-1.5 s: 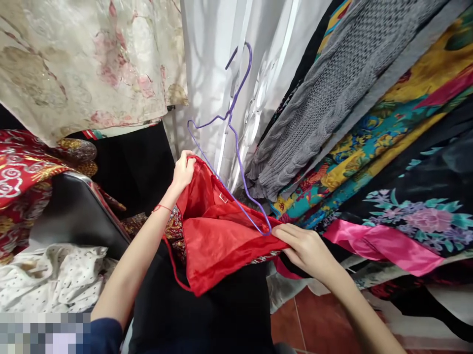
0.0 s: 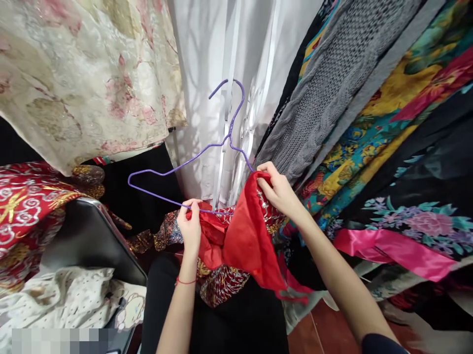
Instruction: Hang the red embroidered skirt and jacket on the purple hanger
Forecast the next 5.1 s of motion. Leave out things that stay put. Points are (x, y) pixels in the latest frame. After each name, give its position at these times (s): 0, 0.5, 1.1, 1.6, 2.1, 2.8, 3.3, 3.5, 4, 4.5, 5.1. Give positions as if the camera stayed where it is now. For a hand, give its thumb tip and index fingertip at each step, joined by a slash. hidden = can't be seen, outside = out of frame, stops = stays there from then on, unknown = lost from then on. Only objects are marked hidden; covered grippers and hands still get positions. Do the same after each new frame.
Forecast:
red embroidered skirt: (236, 241) (228, 237) (211, 223) (213, 229) (215, 231) (219, 224) (219, 225) (220, 224) (224, 226) (225, 227) (231, 225)
purple wire hanger: (220, 162) (226, 157) (227, 158) (227, 157) (231, 158) (238, 134) (239, 143) stops
left hand: (196, 200)/(201, 201) (180, 221)/(178, 221) (135, 164)/(125, 162) (154, 162)/(159, 176) (161, 169)/(162, 179) (168, 144)/(177, 159) (176, 148)/(182, 162) (177, 151)/(184, 166) (180, 151)/(185, 166) (180, 152)/(182, 167) (187, 202)/(185, 203)
right hand: (259, 176)/(256, 176) (255, 181)/(251, 179) (263, 186)/(255, 178) (229, 226)/(215, 228) (212, 200)/(213, 205) (205, 163)/(206, 163) (179, 172)/(182, 154) (183, 180)/(178, 154) (187, 175)/(183, 159) (185, 169)/(186, 163) (197, 163)/(190, 160)

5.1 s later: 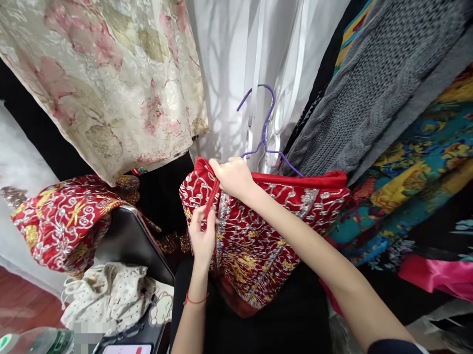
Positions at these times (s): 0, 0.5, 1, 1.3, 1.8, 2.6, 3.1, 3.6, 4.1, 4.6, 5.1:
left hand: (211, 211)/(208, 211) (217, 234)/(214, 235) (221, 222)/(219, 225) (217, 221)/(216, 224) (214, 220)/(214, 223) (217, 215)/(217, 218) (215, 214)/(215, 216) (222, 212)/(220, 212) (219, 205)/(217, 206) (220, 204)/(224, 210) (221, 195)/(224, 198)
right hand: (220, 171)/(213, 168) (215, 171)/(212, 169) (214, 172)/(212, 170) (217, 172)/(211, 169) (219, 172)/(212, 170) (214, 172)/(212, 170) (209, 175)/(214, 186) (212, 175)/(215, 184) (211, 169)/(213, 175) (208, 183)/(211, 181) (205, 178)/(211, 181)

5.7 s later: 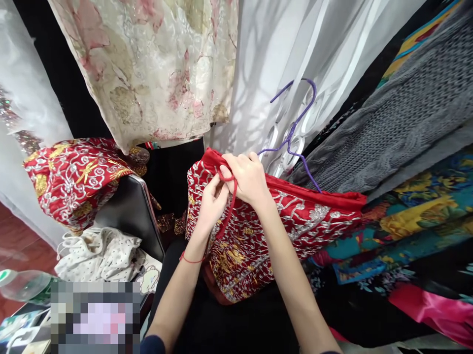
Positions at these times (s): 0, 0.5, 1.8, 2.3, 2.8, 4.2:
red embroidered skirt: (257, 230) (262, 219) (256, 221) (259, 222) (263, 225) (265, 226)
left hand: (232, 180)/(233, 178) (220, 209)/(222, 204) (216, 213)/(215, 206) (212, 206)/(208, 199) (216, 210)/(216, 208) (198, 205)/(200, 208)
right hand: (221, 166)/(220, 162) (229, 225)/(217, 216) (217, 213)/(223, 213) (221, 212)/(217, 211) (219, 211)/(217, 213) (240, 191)/(238, 198)

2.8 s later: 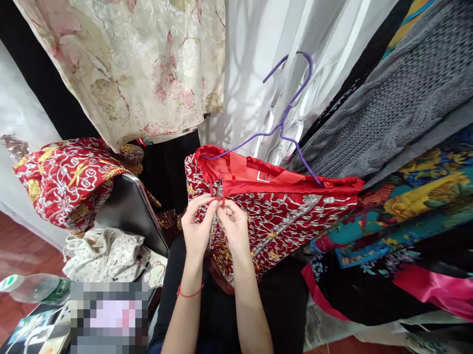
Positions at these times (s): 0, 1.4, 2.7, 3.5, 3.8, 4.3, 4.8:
red embroidered skirt: (262, 216) (264, 217) (250, 227) (251, 225) (252, 226) (253, 223) (256, 215)
left hand: (213, 204)/(213, 202) (192, 200)/(195, 203) (197, 162)/(202, 165) (214, 173)/(216, 175) (194, 163)/(197, 162) (196, 156)/(192, 142) (188, 130)/(188, 142)
right hand: (217, 205)/(216, 207) (238, 183)/(236, 190) (232, 187)/(231, 186) (237, 174)/(231, 174) (248, 175)/(243, 174) (289, 185)/(292, 177) (354, 162)/(351, 166)

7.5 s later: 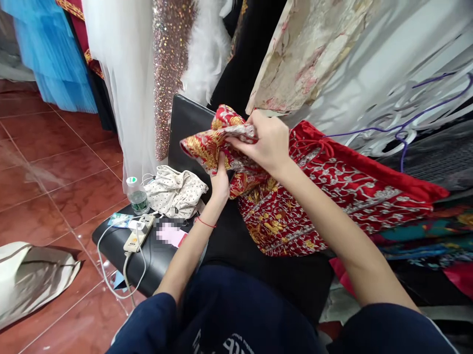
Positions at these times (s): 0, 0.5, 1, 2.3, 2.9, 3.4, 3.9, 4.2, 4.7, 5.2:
red embroidered jacket: (225, 148) (276, 179) (268, 133) (266, 142) (264, 154) (273, 146) (288, 149) (279, 152) (283, 145) (300, 139)
left hand: (221, 151)/(220, 145) (294, 127)/(283, 130) (289, 65)/(279, 74) (292, 109)/(276, 112) (283, 136)/(267, 138) (293, 117)/(280, 120) (337, 111)/(317, 109) (305, 118)/(305, 119) (333, 119)/(315, 118) (358, 105)/(338, 114)
right hand: (229, 133)/(240, 126) (282, 119)/(284, 134) (301, 116)/(299, 111) (294, 115)/(296, 121) (293, 137)/(293, 133) (301, 122)/(302, 120) (357, 91)/(348, 94) (327, 112)/(329, 107) (335, 118)/(328, 120) (405, 142)/(392, 154)

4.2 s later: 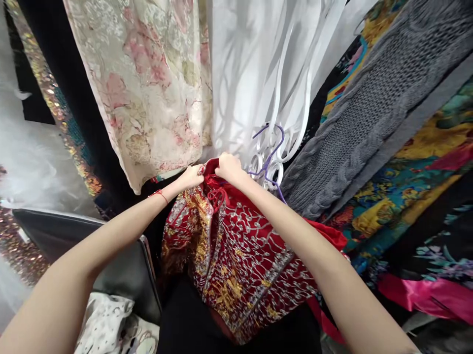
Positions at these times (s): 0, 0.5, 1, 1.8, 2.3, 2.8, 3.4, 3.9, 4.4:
red embroidered jacket: (191, 224) (182, 226) (184, 227) (191, 229) (191, 236) (191, 238) (186, 238) (198, 233) (199, 221)
left hand: (205, 176)/(207, 176) (222, 178)/(209, 180) (228, 169)/(221, 175) (250, 180)/(246, 184) (248, 188)/(241, 192) (208, 195)/(203, 182) (197, 185)/(191, 191) (199, 215)/(198, 187) (209, 181)/(203, 185)
right hand: (220, 167)/(222, 160) (227, 172)/(225, 173) (282, 188)/(282, 197) unknown

